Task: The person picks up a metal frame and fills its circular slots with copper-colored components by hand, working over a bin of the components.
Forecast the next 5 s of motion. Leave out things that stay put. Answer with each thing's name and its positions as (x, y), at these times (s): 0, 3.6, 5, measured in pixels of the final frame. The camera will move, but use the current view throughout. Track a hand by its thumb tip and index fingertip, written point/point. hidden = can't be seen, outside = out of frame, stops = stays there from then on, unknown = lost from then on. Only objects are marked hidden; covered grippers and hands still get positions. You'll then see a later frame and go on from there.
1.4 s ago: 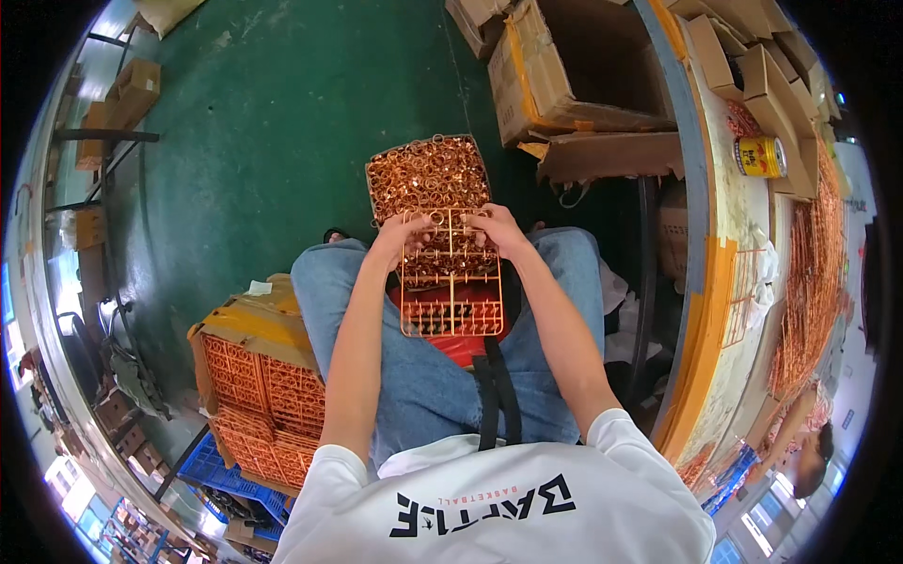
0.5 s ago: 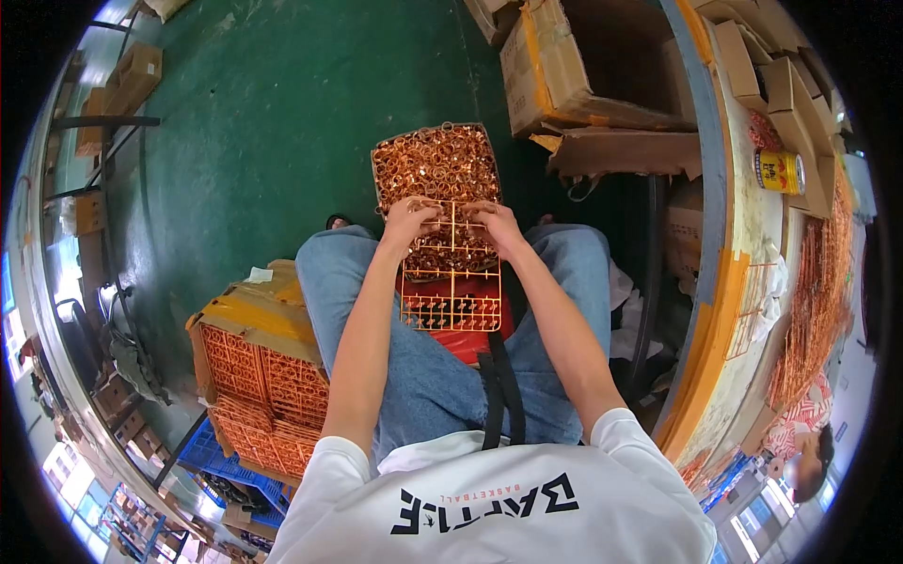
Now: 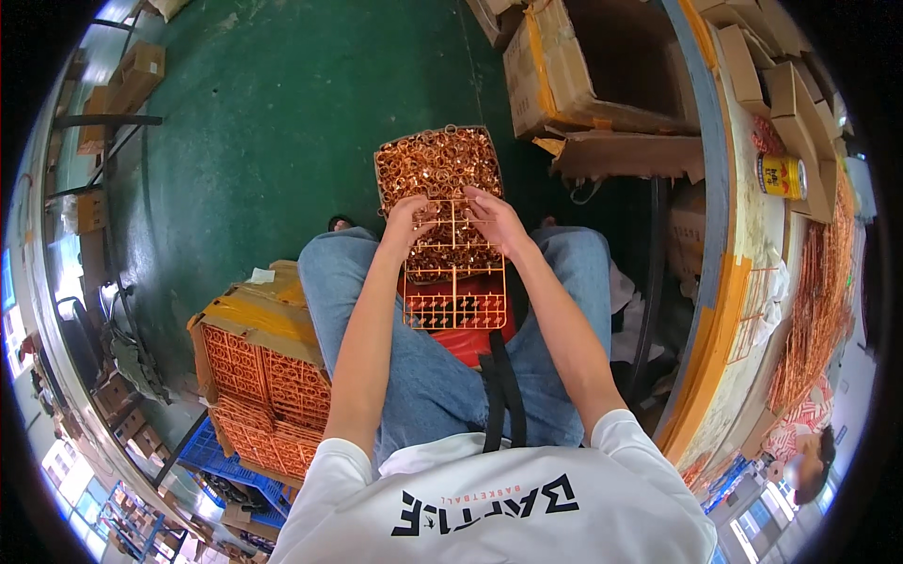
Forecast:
copper-colored grid frame: hidden (605, 309) (469, 241)
left hand: (425, 200)/(424, 198) (552, 358)/(565, 318) (449, 248)/(430, 225)
right hand: (479, 198)/(469, 187) (599, 374)/(609, 349) (491, 261)/(488, 251)

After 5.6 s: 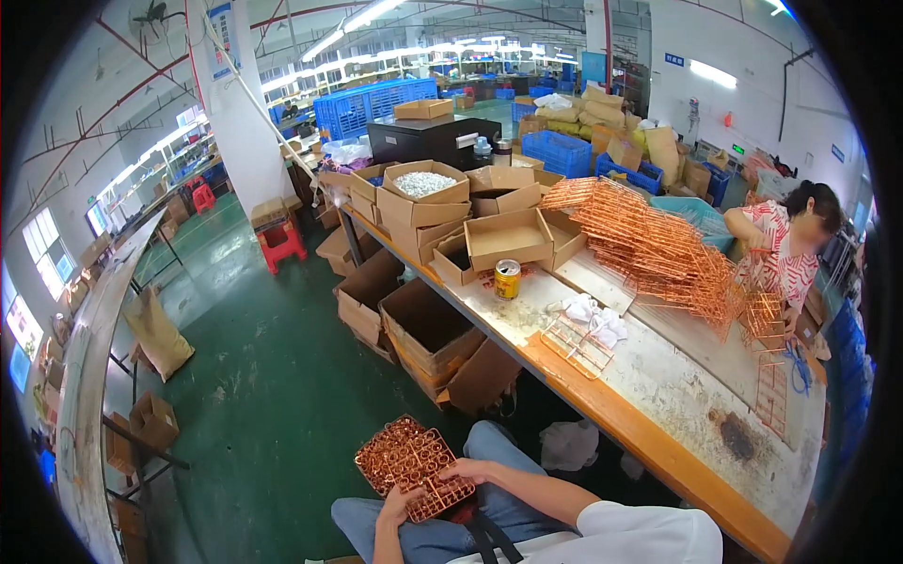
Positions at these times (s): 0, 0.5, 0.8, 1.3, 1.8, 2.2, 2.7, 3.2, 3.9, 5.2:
left hand: (420, 491)/(416, 483) (411, 485)/(416, 484) (415, 485)/(417, 480) (408, 485)/(414, 483) (414, 478)/(417, 478) (403, 481)/(406, 481) (402, 485)/(406, 484) (410, 483)/(411, 482) stops
right hand: (439, 476)/(434, 478) (435, 470)/(438, 475) (438, 467)/(437, 470) (437, 457)/(431, 470) (430, 478)/(431, 481) (440, 484)/(435, 480) (428, 458)/(423, 466) (424, 474)/(424, 473) (436, 469)/(437, 475) (426, 474)/(428, 472)

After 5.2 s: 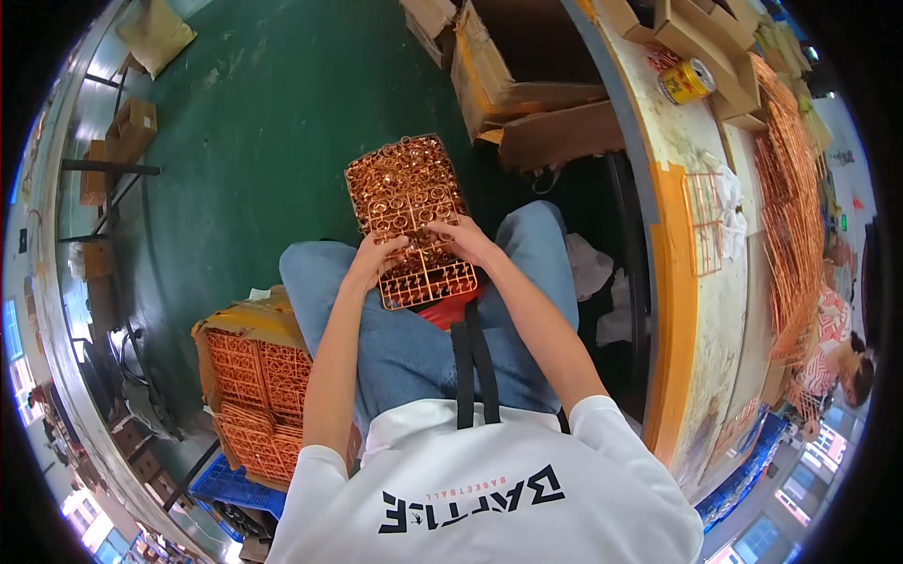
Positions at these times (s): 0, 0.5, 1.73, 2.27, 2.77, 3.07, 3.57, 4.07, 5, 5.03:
copper-colored grid frame: (419, 254) (413, 257) (404, 200) (406, 206) (414, 215) (422, 221) (415, 219) (419, 229) (420, 237) (425, 236)
left hand: (407, 241)/(397, 233) (397, 245)/(386, 237) (365, 181)/(371, 177) (382, 189)/(380, 185) (399, 197)/(395, 198) (395, 202)/(398, 197) (376, 192)/(385, 201) (381, 191)/(388, 184) (399, 206)/(400, 201) (396, 199)/(397, 194)
right hand: (433, 227)/(436, 225) (430, 236)/(428, 232) (415, 169)/(413, 165) (413, 175)/(413, 171) (426, 184)/(429, 177) (442, 192)/(436, 187) (426, 171)/(422, 170) (426, 175)/(426, 175) (433, 191)/(433, 197) (430, 184)/(430, 190)

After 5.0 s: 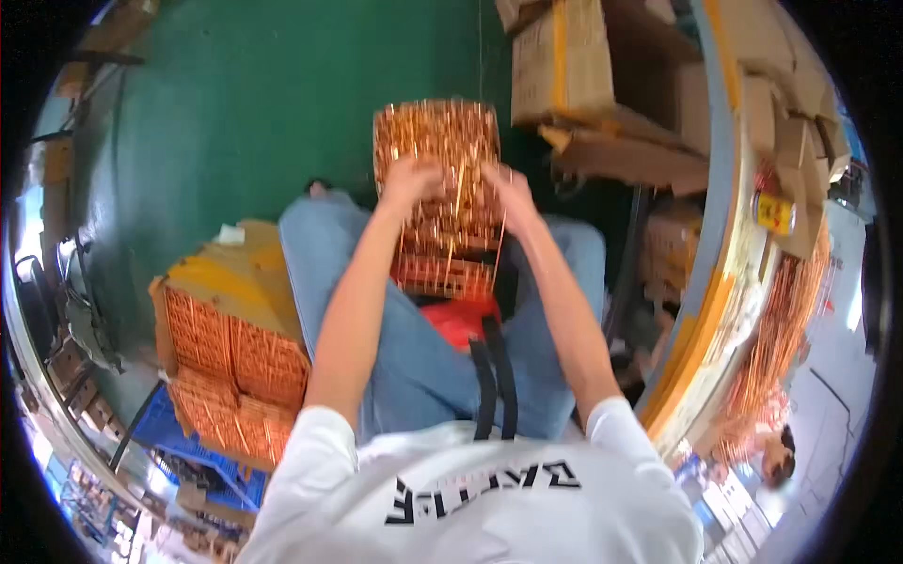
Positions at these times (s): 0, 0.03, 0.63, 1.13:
copper-colored grid frame: (451, 228) (457, 230) (437, 267) (440, 277)
left hand: (438, 187)/(439, 180) (435, 177)/(437, 170) (423, 208)/(420, 207) (425, 223)/(419, 225)
right hand: (482, 184)/(477, 188) (482, 175)/(476, 178) (464, 214)/(459, 211) (465, 231)/(460, 226)

